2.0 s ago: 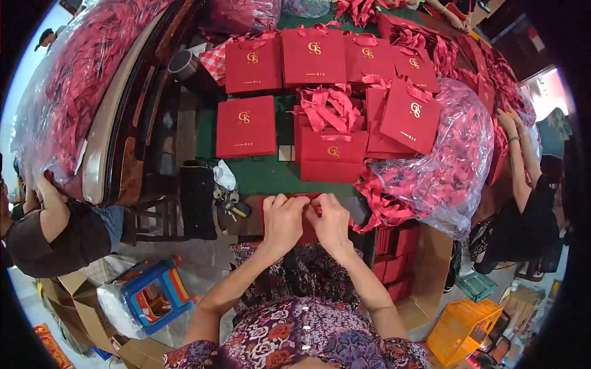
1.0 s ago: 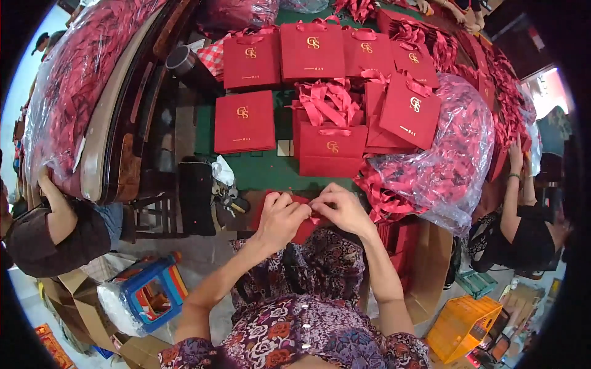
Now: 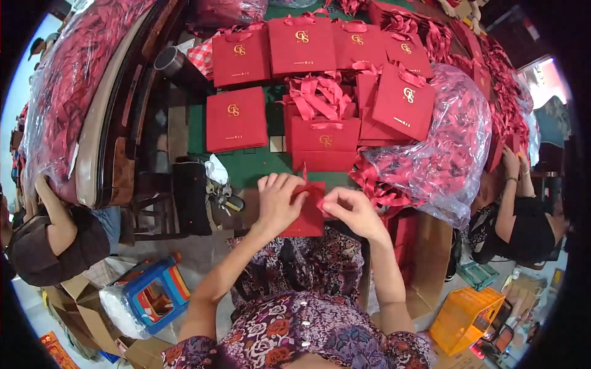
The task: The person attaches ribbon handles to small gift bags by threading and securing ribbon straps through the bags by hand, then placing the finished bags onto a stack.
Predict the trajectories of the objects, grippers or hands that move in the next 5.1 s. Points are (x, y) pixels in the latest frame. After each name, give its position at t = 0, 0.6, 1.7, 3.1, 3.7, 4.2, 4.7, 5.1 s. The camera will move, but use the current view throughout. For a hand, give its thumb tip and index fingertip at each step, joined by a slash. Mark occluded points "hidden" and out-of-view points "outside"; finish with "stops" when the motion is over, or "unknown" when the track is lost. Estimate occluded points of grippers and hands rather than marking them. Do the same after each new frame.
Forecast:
red paper gift bag: (301, 209) (293, 206) (295, 210) (303, 213) (302, 225) stops
red satin ribbon: (321, 204) (312, 206) (307, 185) (318, 194) (301, 227) (300, 223) (304, 214) (301, 216)
left hand: (303, 195)/(299, 188) (298, 224)/(299, 222) (272, 199)/(271, 184) (281, 205)/(282, 202) (294, 215)/(291, 211) (292, 214)/(292, 211) (290, 195)/(281, 187) (292, 185)/(288, 183)
right hand: (328, 208)/(327, 210) (325, 176)/(327, 173) (288, 199)/(290, 194) (287, 207)/(294, 206) (298, 203)/(302, 199) (295, 207)/(295, 203) (317, 176)/(323, 176) (310, 183)/(314, 178)

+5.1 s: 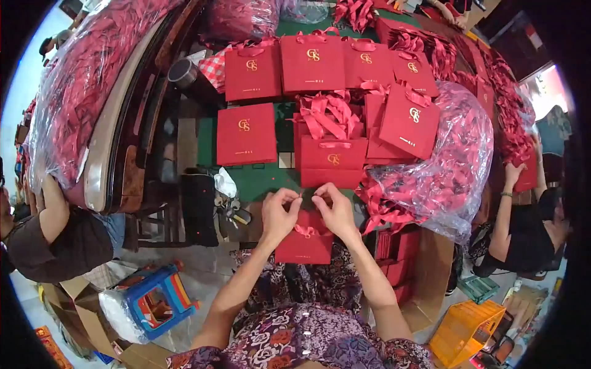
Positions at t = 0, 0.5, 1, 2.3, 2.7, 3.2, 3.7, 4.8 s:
red paper gift bag: (304, 237) (306, 236) (310, 234) (304, 231) (308, 233) (311, 234) (308, 236) (300, 224)
red satin ribbon: (307, 230) (311, 232) (341, 187) (293, 194) stops
red satin ribbon: hidden hidden hidden (341, 222) (320, 223) (320, 226) (333, 239) (313, 221)
left hand: (299, 199)/(295, 197) (306, 207)/(304, 203) (292, 237)/(290, 212) (300, 219)/(306, 200) (303, 218)/(305, 212) (302, 222)/(306, 216) (312, 223)/(307, 212) (306, 213)/(299, 208)
right hand: (316, 197)/(321, 193) (315, 200)/(313, 197) (342, 166)/(340, 165) (310, 229)/(313, 227) (315, 218)/(319, 218) (312, 218)/(317, 220) (328, 211)/(330, 209) (328, 221)/(331, 209)

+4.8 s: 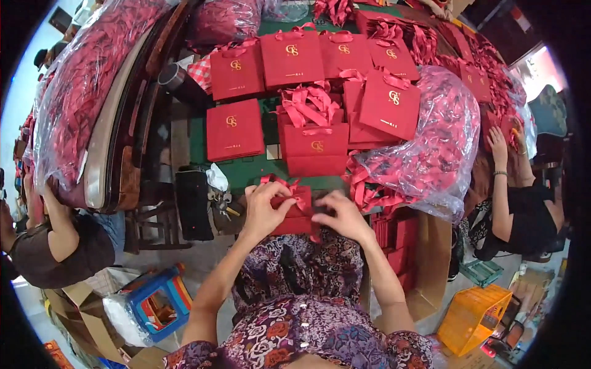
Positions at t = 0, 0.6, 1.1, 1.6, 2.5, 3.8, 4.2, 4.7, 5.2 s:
red paper gift bag: (290, 211) (291, 209) (291, 209) (292, 208) (302, 208) (296, 210) (300, 216) stops
red satin ribbon: (306, 210) (317, 199) (301, 207) (313, 187) (319, 186) (314, 183) (303, 218) (312, 195) (304, 195)
left hand: (297, 202)/(290, 197) (316, 209)/(310, 197) (289, 213)/(287, 210) (282, 194)/(278, 181) (283, 197)/(284, 193) (285, 199)/(283, 193) (291, 210)/(293, 205) (294, 205)/(289, 203) (296, 191)/(289, 185)
right hand: (320, 209)/(323, 198) (320, 187)/(318, 192) (310, 208)/(317, 189) (297, 199)/(298, 193) (295, 204)/(300, 204) (292, 203)/(294, 197) (299, 199)/(298, 198) (304, 175)/(304, 174) (314, 182)/(326, 185)

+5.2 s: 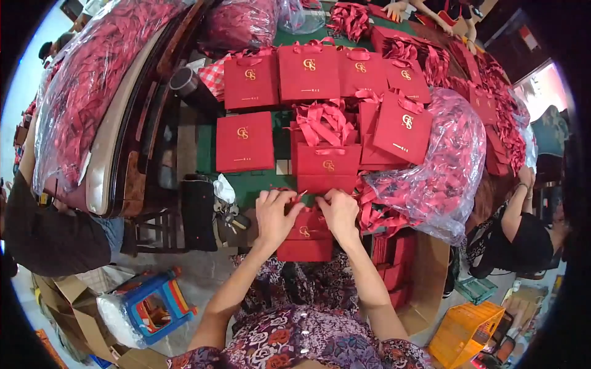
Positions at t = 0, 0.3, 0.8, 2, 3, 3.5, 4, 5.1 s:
red paper gift bag: (305, 235) (303, 235) (303, 234) (329, 171) (299, 199) (327, 177) (329, 167) (331, 170)
red paper gift bag: (244, 140) (244, 140) (244, 140) (244, 140) (249, 141) (243, 143) (286, 222) (302, 232)
red satin ribbon: (307, 210) (307, 208) (307, 208) (332, 154) stops
red satin ribbon: hidden hidden hidden hidden (363, 212) (347, 212) hidden (311, 214)
left hand: (300, 207)/(293, 201) (300, 200)/(297, 199) (304, 205)/(301, 200) (316, 179)/(291, 153) (247, 173)/(252, 144) (238, 173)/(245, 149) (286, 249)/(294, 233) (301, 223)/(303, 212)
right hand: (318, 198)/(329, 201) (316, 203)/(322, 202) (309, 201)/(309, 197) (353, 198)/(357, 191) (327, 223)/(330, 220) (306, 210)/(309, 206) (318, 195)/(319, 190) (311, 218)/(316, 218)

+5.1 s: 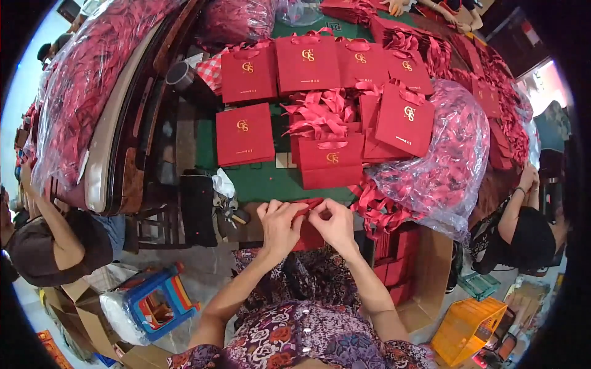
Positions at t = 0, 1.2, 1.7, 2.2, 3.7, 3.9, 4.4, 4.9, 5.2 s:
red paper gift bag: (303, 226) (304, 233) (307, 232) (318, 238) (289, 219) stops
red satin ribbon: (312, 208) (310, 212) (323, 234) (318, 216) (313, 209) (309, 208) (315, 202) stops
left hand: (302, 218)/(304, 206) (303, 215)/(301, 207) (310, 226)/(308, 224) (318, 234)/(314, 229) (306, 235)/(307, 233) (284, 230)/(287, 225) (270, 215)/(267, 197) (268, 211)/(268, 198) (267, 208)/(266, 203)
right hand: (312, 212)/(317, 212) (312, 217)/(315, 208) (318, 218)/(316, 216) (313, 197)/(315, 197) (314, 206)/(312, 203) (314, 212)/(327, 201) (284, 217)/(287, 214) (281, 210)/(286, 207) (278, 212)/(283, 211)

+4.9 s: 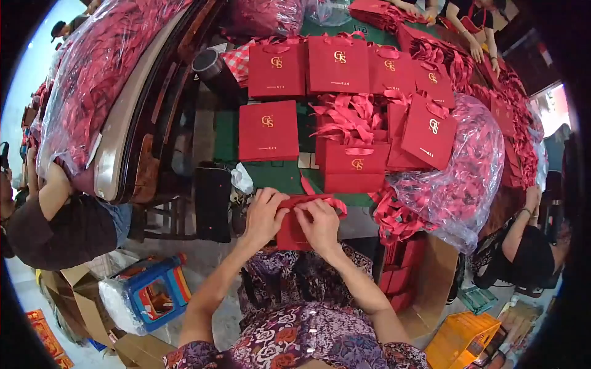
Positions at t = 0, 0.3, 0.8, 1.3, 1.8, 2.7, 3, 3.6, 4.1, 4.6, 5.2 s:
red paper gift bag: (303, 222) (306, 222) (310, 223) (309, 231) (313, 240) (311, 238) (309, 238) (307, 234) (263, 208) (304, 223) (306, 224)
red satin ribbon: (333, 203) (331, 203) (332, 208) (320, 198) (312, 231) (310, 234) (310, 235) (324, 197) (292, 171) (312, 183) (312, 183)
red satin ribbon: hidden hidden hidden hidden hidden hidden hidden hidden (384, 203) (371, 204) (352, 208)
left hand: (285, 210)/(286, 197) (284, 208)/(284, 203) (287, 208)/(288, 206) (300, 224)/(296, 219) (307, 226)/(303, 223) (306, 203)/(301, 200) (310, 207)/(309, 204) (299, 241)/(299, 215) (260, 222)/(252, 202) (327, 245)/(323, 225) (312, 225)/(312, 217)
right hand: (298, 210)/(303, 208) (295, 213)/(300, 212) (294, 215)/(300, 213) (309, 215)/(311, 212) (310, 204)/(311, 205) (317, 202)/(322, 201) (317, 202)/(317, 198) (336, 179)/(334, 180) (373, 212)/(381, 211) (352, 216)/(356, 216) (333, 220)/(340, 218)

